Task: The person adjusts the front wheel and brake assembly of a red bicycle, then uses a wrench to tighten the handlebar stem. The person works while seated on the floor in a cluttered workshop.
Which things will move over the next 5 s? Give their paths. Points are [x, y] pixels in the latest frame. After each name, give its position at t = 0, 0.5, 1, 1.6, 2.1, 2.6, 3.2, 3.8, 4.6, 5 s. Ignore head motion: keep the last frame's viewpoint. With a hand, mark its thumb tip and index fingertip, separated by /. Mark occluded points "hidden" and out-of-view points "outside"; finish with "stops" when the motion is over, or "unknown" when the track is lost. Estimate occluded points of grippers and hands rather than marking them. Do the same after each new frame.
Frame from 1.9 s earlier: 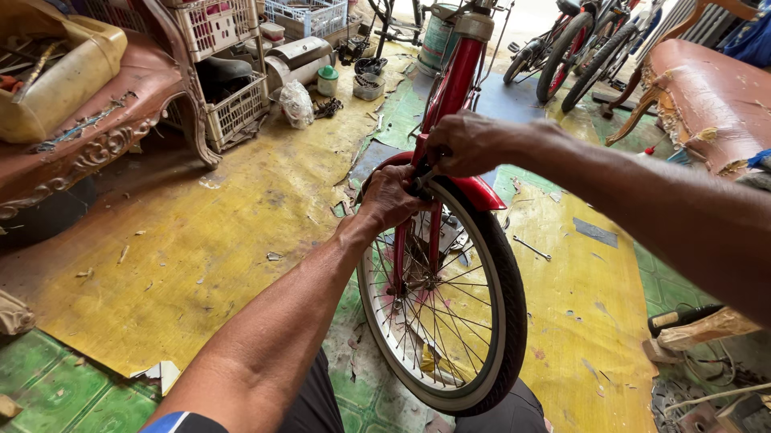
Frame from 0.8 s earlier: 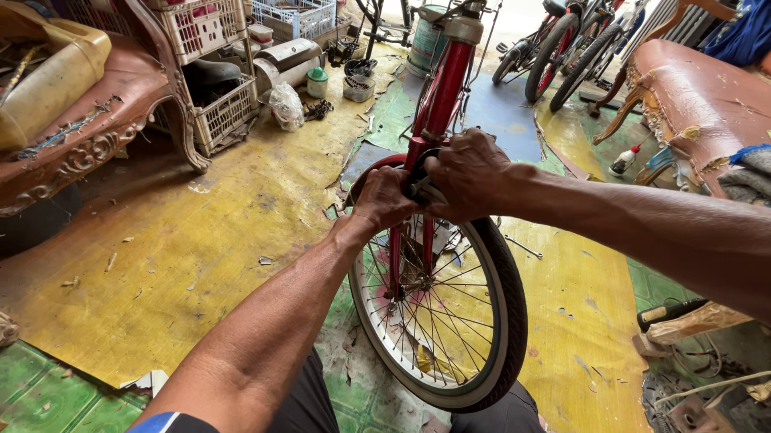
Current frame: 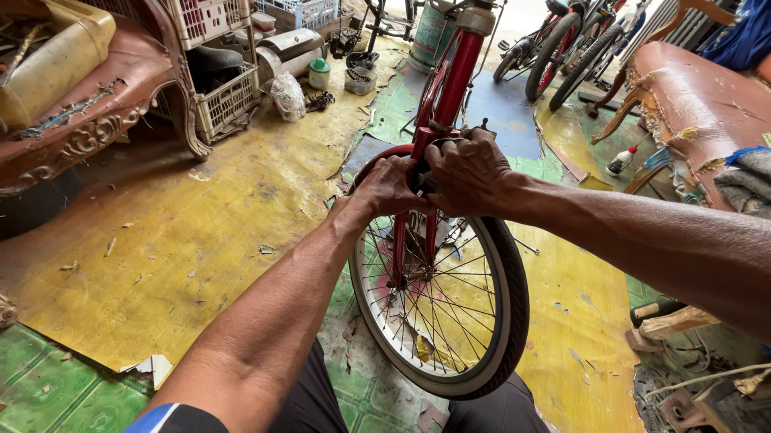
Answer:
right hand: [424, 199]/[454, 168] [420, 202]/[447, 176] [408, 209]/[441, 192] [449, 188]/[453, 191] [447, 177]/[462, 196] [437, 167]/[428, 164] [423, 170]/[422, 159] [422, 205]/[437, 139] [435, 193]/[442, 166] [438, 183]/[440, 177]

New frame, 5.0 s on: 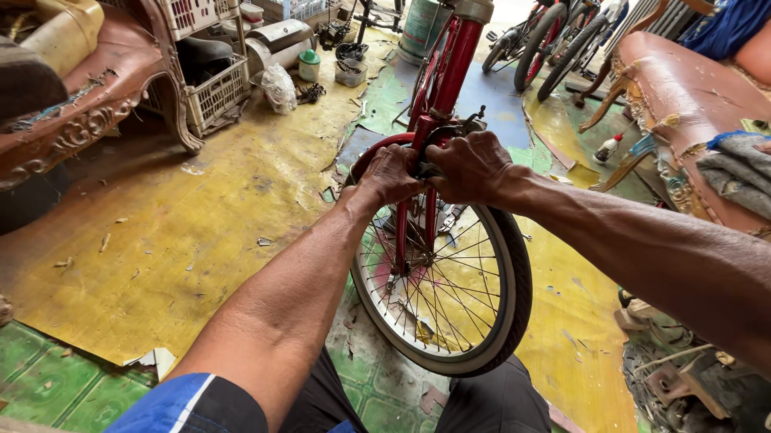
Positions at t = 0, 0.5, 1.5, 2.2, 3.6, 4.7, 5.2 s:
red bicycle: [436, 207] [436, 202] [440, 197] [435, 193] [436, 200] [434, 192] [400, 178]
small metal wrench: [429, 170] [433, 163] [489, 146] hidden hidden [471, 150] [451, 164]
left hand: [438, 183]/[424, 177] [439, 182]/[427, 170] [430, 184]/[422, 178] [424, 180]/[417, 161] [417, 153]/[413, 156] [406, 151]/[409, 148] [383, 141]/[380, 137]
right hand: [437, 169]/[439, 163] [435, 176]/[452, 163] [476, 151]/[489, 177] [465, 160]/[455, 162] [458, 148]/[446, 148] [457, 144]/[454, 145] [416, 160]/[437, 158]

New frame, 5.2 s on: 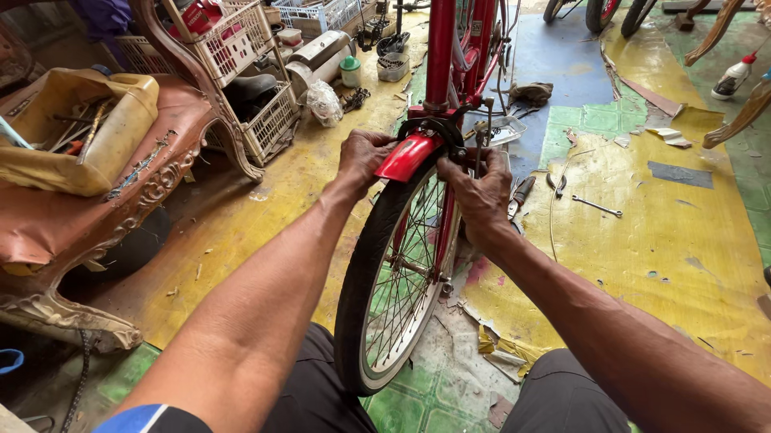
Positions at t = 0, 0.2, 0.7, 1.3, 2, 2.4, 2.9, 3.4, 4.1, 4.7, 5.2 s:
red bicycle: [428, 180] [430, 179] [427, 193] [426, 190] [423, 187] [423, 183] [423, 179] [434, 190] [439, 171] [462, 10] outside
small metal wrench: [479, 156] [485, 159] [488, 153] [469, 167] [460, 173] [461, 173] [470, 171] [501, 158] [497, 208] [558, 149] [607, 84]
left hand: [404, 144]/[402, 140] [374, 119]/[382, 137] [434, 169]/[398, 169] [411, 129]/[420, 146] [359, 124]/[392, 171] [359, 124]/[399, 171] [367, 121]/[361, 166] [448, 165]/[409, 141] [440, 183]/[395, 132] [480, 158]/[423, 119] [554, 66]/[503, 44]
right hand: [437, 160]/[464, 151] [451, 176]/[464, 160] [465, 168]/[470, 149] [460, 180]/[450, 167] [443, 188]/[448, 179] [444, 188]/[447, 178] [454, 180]/[456, 176] [491, 171]/[490, 169] [492, 221]/[492, 229] [539, 180]/[539, 182] [612, 106]/[607, 112]

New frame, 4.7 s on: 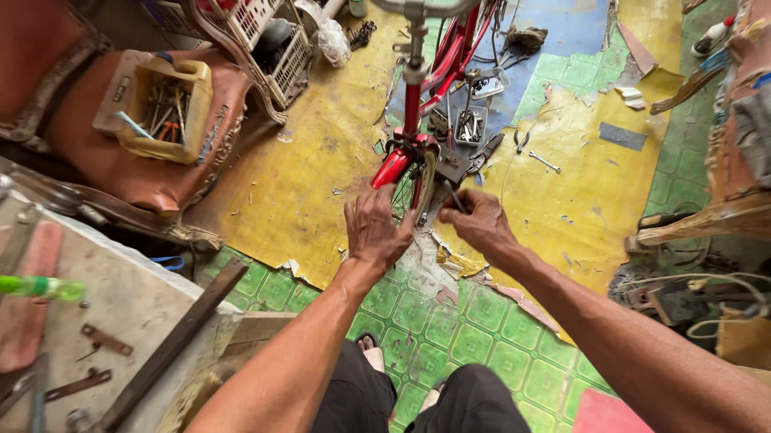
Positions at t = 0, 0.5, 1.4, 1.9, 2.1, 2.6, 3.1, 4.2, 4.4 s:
red bicycle: [413, 132] [434, 71] [470, 4] [458, 31] [449, 62] [425, 109] [419, 140] stops
small metal wrench: [455, 197] [474, 179] [472, 91] [461, 103] [452, 113] [426, 128] [416, 118] [414, 129] [414, 129]
left hand: [412, 212]/[391, 186] [442, 183]/[426, 163] [457, 100]/[441, 79] [441, 122]/[423, 113] [414, 133]/[399, 124] [434, 150]/[385, 132] [426, 152]/[391, 144] [411, 156]/[381, 142] [412, 166]/[381, 143]
right hand: [443, 214]/[446, 211] [468, 196]/[474, 189] [470, 98]/[465, 94] [462, 109]/[461, 109] [455, 117]/[451, 116] [429, 132]/[422, 129] [418, 123]/[417, 120] [422, 131]/[418, 138] [422, 131]/[415, 134]

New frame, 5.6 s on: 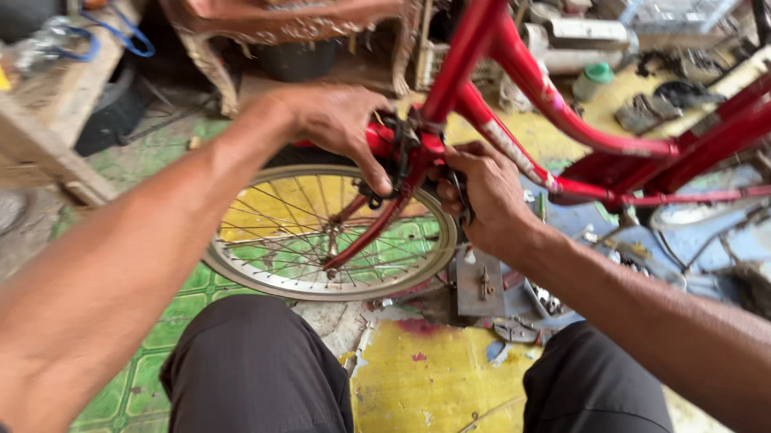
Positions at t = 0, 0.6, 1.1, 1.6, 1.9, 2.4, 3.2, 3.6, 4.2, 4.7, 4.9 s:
red bicycle: [494, 138] [519, 158] [529, 167] [543, 173] [555, 167] [571, 158] [547, 178] [523, 164] stops
small metal wrench: [460, 192] [447, 164] [438, 159] [437, 155] [467, 159] [469, 135] [427, 103] [420, 100] [405, 88] [406, 97] [405, 101]
left hand: [383, 198]/[388, 109] [367, 192]/[370, 113] [372, 178]/[373, 128] [380, 178]/[381, 133] [384, 180]/[389, 125] [357, 146]/[349, 141] [374, 143]/[368, 142] [386, 124]/[392, 116] [390, 119]/[394, 121] stops
right hand: [450, 152]/[447, 153] [437, 146]/[436, 149] [431, 142]/[434, 150] [436, 138]/[440, 146] [463, 149]/[461, 153] [484, 153]/[478, 144] [443, 104]/[446, 99] [423, 97]/[438, 109] [423, 95]/[430, 100] [425, 105]/[432, 108] [430, 112]/[427, 115]

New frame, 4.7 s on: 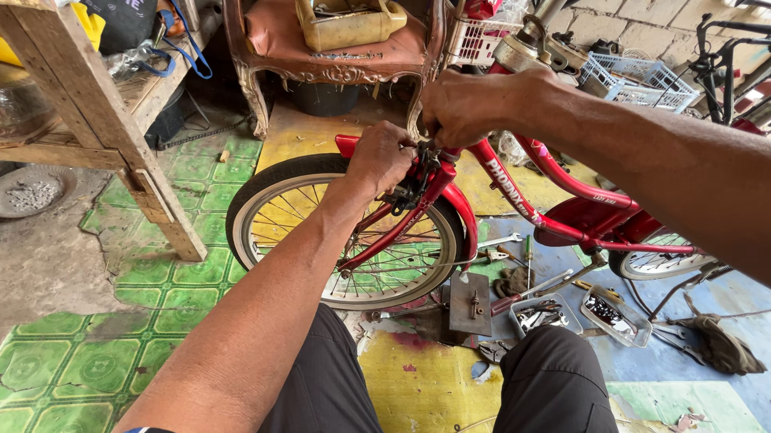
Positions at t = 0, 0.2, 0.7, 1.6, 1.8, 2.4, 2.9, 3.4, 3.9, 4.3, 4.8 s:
red bicycle: [516, 198] [515, 199] [520, 204] [508, 188] stops
right hand: [444, 142]/[449, 145] [449, 147]/[446, 149] [433, 143]/[435, 135] [432, 100]/[439, 95] [432, 107]/[441, 99] [439, 114]/[459, 107] [437, 119]/[436, 100] [443, 146]/[456, 145] [441, 116]/[457, 114] [435, 126]/[436, 120] [448, 141]/[465, 146]

